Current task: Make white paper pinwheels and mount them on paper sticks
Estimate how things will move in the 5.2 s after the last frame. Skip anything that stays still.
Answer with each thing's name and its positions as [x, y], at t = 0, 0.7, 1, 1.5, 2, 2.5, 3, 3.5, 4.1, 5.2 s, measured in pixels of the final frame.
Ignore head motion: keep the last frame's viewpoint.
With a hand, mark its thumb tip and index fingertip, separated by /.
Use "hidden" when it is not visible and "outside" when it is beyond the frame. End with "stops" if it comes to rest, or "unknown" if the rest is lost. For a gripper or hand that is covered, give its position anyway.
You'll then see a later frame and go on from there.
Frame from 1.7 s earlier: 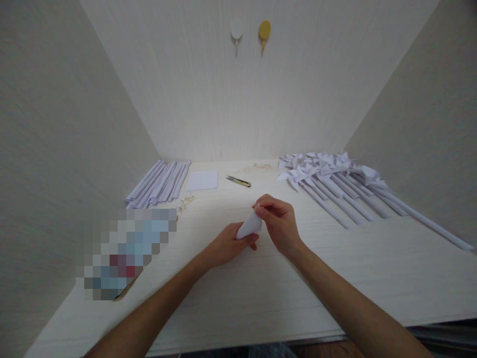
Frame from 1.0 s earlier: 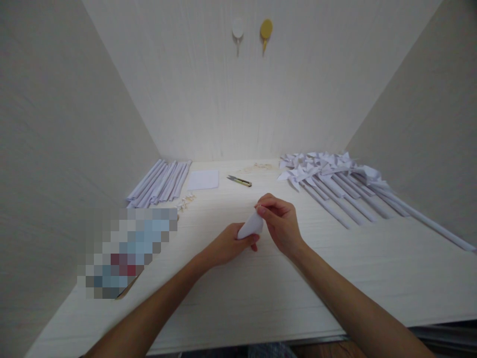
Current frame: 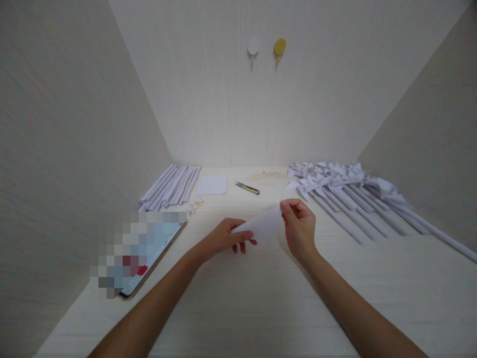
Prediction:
white paper square: [262, 226] [234, 222] [238, 231] [247, 230] [250, 221] [250, 222] [250, 221] [249, 223] [254, 225] [255, 224]
left hand: [255, 235]/[255, 239] [231, 204]/[231, 209] [238, 209]/[239, 214] [246, 215]/[246, 214] [242, 214]/[239, 219] [245, 218]/[244, 219] [244, 216]/[240, 225] [243, 216]/[236, 227] [246, 218]/[239, 229] [246, 219]/[240, 230]
right hand: [281, 202]/[284, 207] [246, 250]/[253, 247] [243, 250]/[246, 247] [246, 231]/[251, 234] [249, 227]/[251, 227] [249, 228]/[248, 225] [248, 228]/[248, 226] [253, 220]/[254, 222] [274, 207]/[273, 206] [274, 206]/[275, 210]

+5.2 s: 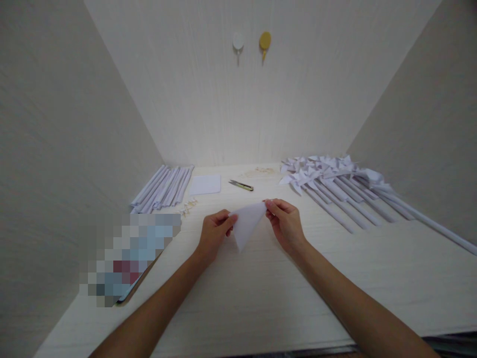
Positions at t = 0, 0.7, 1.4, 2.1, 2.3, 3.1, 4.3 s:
white paper square: [247, 221] [248, 222] [231, 236] [234, 230] [246, 225] [251, 217] [246, 219]
left hand: [239, 216]/[233, 227] [239, 216]/[233, 229] [238, 229]/[238, 233] [235, 227]/[239, 227] [236, 219]/[237, 222] [227, 208]/[235, 199] [220, 202]/[233, 203]
right hand: [265, 202]/[266, 205] [268, 200]/[270, 210] [261, 221]/[254, 211] [263, 209]/[259, 211] [266, 203]/[263, 206] [269, 198]/[266, 202] [268, 197]/[256, 202]

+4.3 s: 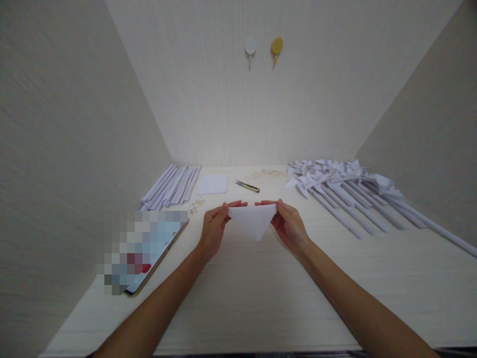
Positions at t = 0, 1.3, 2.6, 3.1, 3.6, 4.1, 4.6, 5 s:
white paper square: [255, 219] [255, 223] [257, 238] [267, 226] [257, 234] [250, 248] [255, 259] [273, 230]
left hand: [229, 202]/[242, 203] [231, 204]/[243, 210] [255, 226]/[253, 236] [252, 223]/[243, 239] [248, 215]/[243, 230] [257, 232]/[241, 244] [260, 227]/[250, 241] [259, 230]/[250, 243]
right hand: [277, 198]/[264, 203] [277, 201]/[267, 209] [255, 219]/[257, 221] [268, 206]/[271, 207] [259, 214]/[262, 216] [280, 198]/[282, 205] [254, 216]/[265, 229] [276, 199]/[283, 213]

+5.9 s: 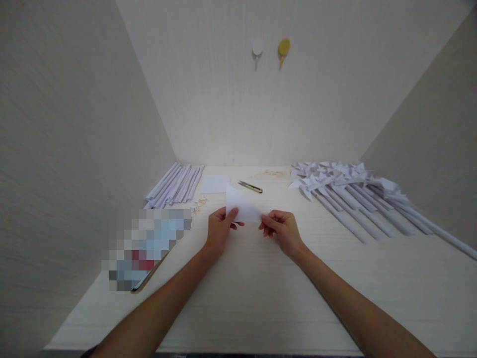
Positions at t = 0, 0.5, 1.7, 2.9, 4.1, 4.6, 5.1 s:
white paper square: [241, 207] [259, 230] [236, 204] stops
small thread snips: [251, 187] [251, 187] [248, 185] [265, 213] [254, 222] stops
left hand: [240, 208]/[240, 215] [256, 225]/[250, 232] [242, 209]/[243, 215] [240, 209]/[241, 216] [243, 209]/[243, 210] stops
right hand: [261, 215]/[264, 226] [259, 220]/[262, 227] [248, 188]/[252, 185] [265, 206]/[256, 217] [254, 219]/[248, 231] stops

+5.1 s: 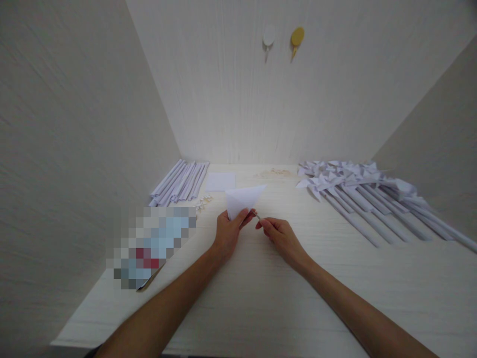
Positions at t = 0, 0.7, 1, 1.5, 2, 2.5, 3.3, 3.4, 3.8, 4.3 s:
white paper square: [241, 199] [243, 200] [243, 200] [244, 201] [244, 201] [244, 201] [246, 203] [253, 208] [260, 210] [262, 209]
small thread snips: [262, 222] [262, 223] [262, 222] [263, 223] [262, 223] [263, 224] [278, 214] [278, 216] [285, 215] [287, 214]
left hand: [249, 209]/[249, 208] [249, 209]/[249, 209] [249, 209]/[249, 210] [249, 210]/[251, 210] [250, 211]/[251, 212] [249, 211]/[251, 212] [253, 212]/[252, 212] [260, 218]/[259, 219] [259, 214]/[264, 224] [250, 206]/[262, 214]
right hand: [260, 220]/[255, 230] [261, 220]/[254, 231] [261, 221]/[254, 231] [261, 221]/[256, 233] [261, 222]/[256, 234] [262, 222]/[257, 234] [264, 218]/[263, 219] [261, 220]/[265, 223] [266, 217]/[274, 225] [268, 218]/[275, 222]

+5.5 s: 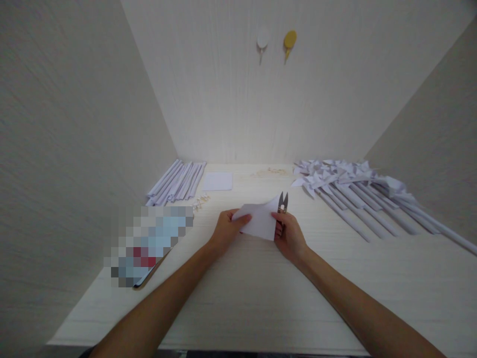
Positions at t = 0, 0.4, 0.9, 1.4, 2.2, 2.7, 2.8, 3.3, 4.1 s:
white paper square: [259, 221] [261, 218] [263, 214] [256, 207] [267, 199] [253, 172] [251, 171] [253, 173] [253, 175]
small thread snips: [282, 208] [290, 208] [301, 205] [297, 205] [312, 202] [275, 213] [273, 214] [270, 217] [269, 219]
left hand: [253, 216]/[251, 219] [256, 217]/[255, 222] [245, 210]/[233, 221] [243, 204]/[243, 215] [260, 199]/[256, 218] [258, 188]/[255, 197] [257, 186]/[255, 190] stops
right hand: [269, 213]/[277, 220] [272, 205]/[273, 212] [281, 204]/[291, 214] [280, 201]/[287, 215] [295, 195]/[299, 207] [273, 204]/[264, 212] [270, 206]/[262, 215] [267, 208]/[261, 218] [265, 209]/[260, 220]

